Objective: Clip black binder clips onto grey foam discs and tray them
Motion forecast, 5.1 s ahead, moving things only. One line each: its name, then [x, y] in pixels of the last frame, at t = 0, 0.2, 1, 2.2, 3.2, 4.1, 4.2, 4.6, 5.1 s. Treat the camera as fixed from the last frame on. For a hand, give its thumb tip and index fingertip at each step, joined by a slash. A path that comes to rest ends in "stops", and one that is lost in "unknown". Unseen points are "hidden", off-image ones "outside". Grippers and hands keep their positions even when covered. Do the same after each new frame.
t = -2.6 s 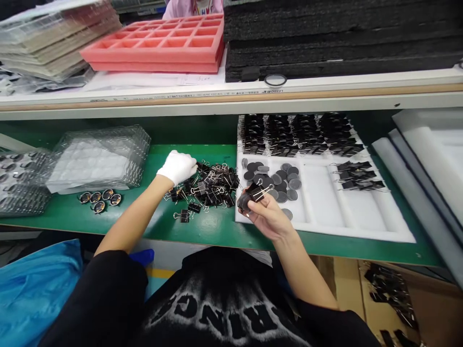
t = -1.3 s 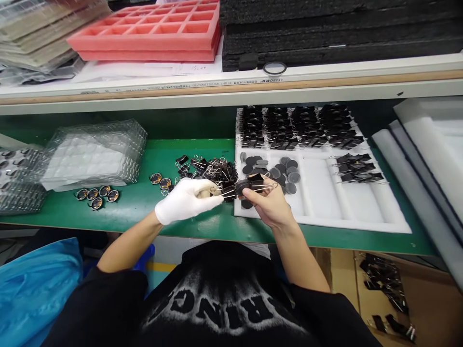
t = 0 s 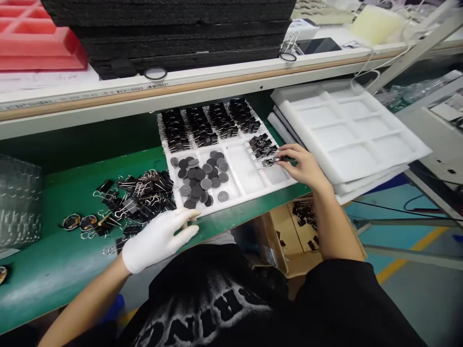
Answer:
grey foam disc: hidden hidden hidden [202, 200] [177, 211] [162, 215] [163, 214] [170, 191] [171, 192]
round black and gold ring part: [88, 222] [88, 222] [88, 222] [160, 215] [181, 214] [167, 217] [168, 215] hidden hidden
black binder clip: hidden hidden hidden hidden hidden [155, 212] [155, 212] [162, 204] [166, 202]
left hand: [195, 227]/[201, 215] [195, 227]/[202, 217] [57, 229]/[55, 215] [163, 218]/[154, 191] [105, 187]/[96, 192] [157, 224]/[134, 234] [158, 223]/[134, 235] [155, 217]/[143, 231] [157, 212]/[155, 219]

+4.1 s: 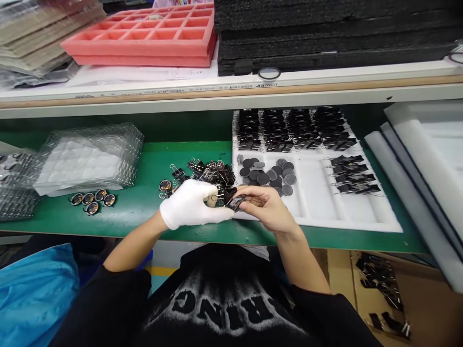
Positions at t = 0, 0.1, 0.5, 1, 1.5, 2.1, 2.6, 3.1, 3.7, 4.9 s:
grey foam disc: [237, 201] [238, 200] [243, 182] [243, 183] [248, 190] [227, 193] [229, 208] [242, 200] [245, 205] [373, 197]
black binder clip: [226, 196] [227, 196] [232, 191] [235, 190] [249, 202] [224, 202] [239, 208] [255, 199] [255, 205] [381, 197]
black binder clip: hidden hidden hidden hidden hidden [191, 171] [213, 201] [228, 202] [237, 208] [364, 198]
left hand: [226, 207]/[206, 207] [227, 206]/[207, 208] [222, 200]/[208, 208] [223, 196]/[217, 202] [191, 157]/[190, 160] [192, 162]/[193, 170] [213, 205]/[199, 204] [216, 204]/[202, 208] [220, 206]/[204, 210] [255, 215]/[260, 201]
right hand: [236, 204]/[235, 197] [237, 203]/[235, 196] [244, 179]/[241, 177] [245, 181]/[244, 179] [249, 186]/[246, 188] [226, 194]/[224, 189] [226, 213]/[224, 206] [241, 201]/[239, 198] [240, 205]/[237, 201] [375, 200]/[374, 194]

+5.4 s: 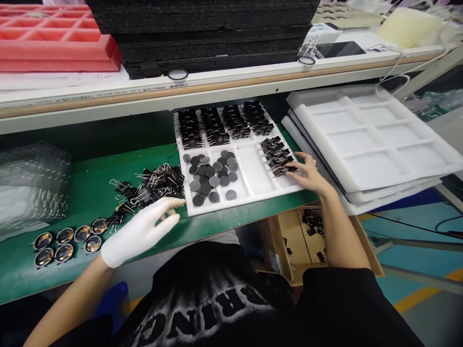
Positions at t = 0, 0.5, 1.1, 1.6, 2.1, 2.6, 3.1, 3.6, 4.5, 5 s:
black binder clip: [278, 172] [274, 174] [267, 179] [267, 179] [267, 179] [267, 179] [267, 179] [267, 179] [267, 179] hidden
grey foam disc: [231, 195] [231, 195] [234, 197] [211, 196] [136, 211] [160, 204] [157, 214] [153, 222] [182, 204] [197, 191]
round black and gold ring part: hidden hidden [96, 233] [94, 209] [131, 205] [161, 208] [160, 217] [154, 224] hidden hidden
black binder clip: hidden hidden hidden hidden hidden hidden [110, 219] [150, 218] [175, 212] [196, 200]
right hand: [286, 172]/[284, 167] [253, 188]/[249, 182] [231, 200]/[236, 196] [210, 199]/[215, 195] [139, 213]/[146, 204] [155, 205]/[161, 202] [155, 214]/[160, 210] [153, 225]/[154, 220] [179, 206]/[180, 201] [198, 185]/[195, 190]

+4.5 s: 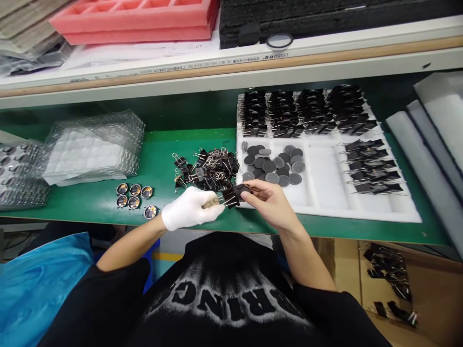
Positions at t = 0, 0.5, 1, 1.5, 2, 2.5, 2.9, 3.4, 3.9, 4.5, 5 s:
grey foam disc: [242, 191] [264, 182] [221, 196] [228, 201] [237, 198] [208, 142] [192, 143] [188, 147] [188, 149] [187, 148] [192, 137]
black binder clip: [231, 197] [259, 192] [218, 204] [235, 202] [247, 197] [217, 141] [198, 139] [193, 143] [194, 145] [193, 145] [201, 136]
black binder clip: hidden hidden [193, 159] [218, 193] [204, 173] [195, 163] [190, 158] [185, 153] [184, 152] [184, 152] [186, 140]
left hand: [220, 206]/[207, 211] [177, 155]/[166, 171] [189, 157]/[187, 170] [214, 202]/[196, 200] [195, 171]/[182, 177] [172, 129]/[166, 147] [173, 125]/[172, 132] [171, 130]/[171, 132] [174, 133]/[170, 130] [173, 131]/[171, 130] [173, 120]/[183, 146]
right hand: [239, 193]/[238, 187] [268, 175]/[258, 180] [219, 197]/[218, 192] [223, 207]/[222, 201] [235, 199]/[231, 194] [206, 156]/[205, 138] [196, 150]/[192, 142] [191, 154]/[189, 146] [191, 154]/[186, 147] [189, 155]/[184, 147] [186, 126]/[195, 143]

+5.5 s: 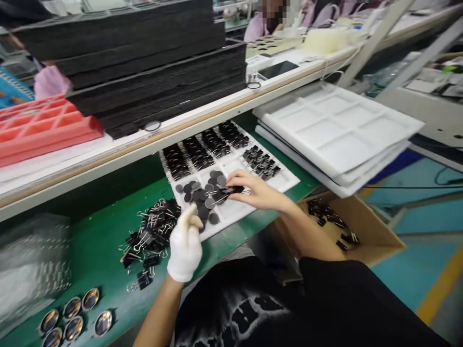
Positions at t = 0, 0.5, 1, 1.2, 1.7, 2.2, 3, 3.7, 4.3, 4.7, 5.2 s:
grey foam disc: [226, 191] [277, 179] [281, 183] stops
black binder clip: [237, 189] [282, 176] [285, 178] [285, 178] hidden hidden hidden hidden hidden hidden hidden
black binder clip: [218, 195] [272, 182] [275, 185] [275, 185] hidden hidden hidden hidden hidden hidden hidden
grey foam disc: hidden hidden hidden hidden [223, 186] [226, 184] [137, 277] [164, 247] [162, 243] [170, 223] [174, 227]
round black and gold ring part: hidden hidden hidden hidden hidden hidden [138, 277] [165, 250] [161, 245] hidden hidden
black binder clip: hidden hidden hidden hidden hidden hidden hidden [126, 261] [161, 245] [166, 238] [169, 240]
right hand: [228, 196]/[225, 191] [278, 181]/[276, 177] [234, 187]/[226, 182] [222, 188]/[216, 182] [222, 190]/[218, 182] [223, 186]/[223, 181] [130, 280]/[140, 269] [161, 249]/[167, 241] [159, 243]/[162, 233] [167, 219]/[174, 217] [167, 227]/[176, 220]

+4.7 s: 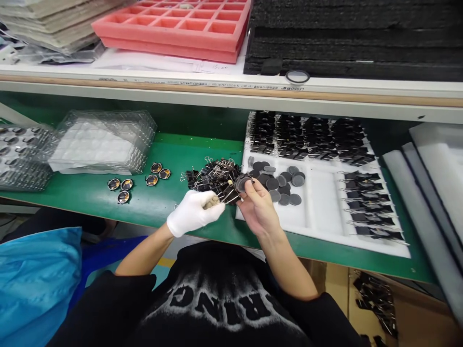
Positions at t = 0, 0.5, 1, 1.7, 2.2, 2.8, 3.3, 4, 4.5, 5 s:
grey foam disc: [244, 183] [240, 189] [247, 188] [222, 208] [243, 207] [244, 219] [288, 221] [332, 161] [330, 170] [326, 173]
black binder clip: [231, 193] [229, 196] [243, 198] [222, 221] [256, 209] [255, 219] [305, 224] [345, 162] [340, 171] [336, 173]
black binder clip: hidden hidden [191, 178] [205, 203] [221, 210] [231, 223] [273, 219] [322, 162] [319, 169] [316, 172]
left hand: [220, 205]/[209, 212] [221, 207]/[211, 216] [192, 174]/[190, 185] [201, 206]/[196, 208] [211, 219]/[200, 222] [225, 232]/[211, 227] [266, 224]/[252, 226] [263, 243]/[269, 232] [238, 238]/[245, 229] [167, 182]/[166, 168]
right hand: [248, 179]/[246, 180] [239, 185]/[241, 184] [249, 181]/[246, 184] [222, 205]/[218, 198] [240, 209]/[237, 205] [241, 226]/[240, 221] [283, 230]/[277, 209] [333, 165]/[329, 158] [324, 170]/[326, 166] [290, 197]/[283, 192]

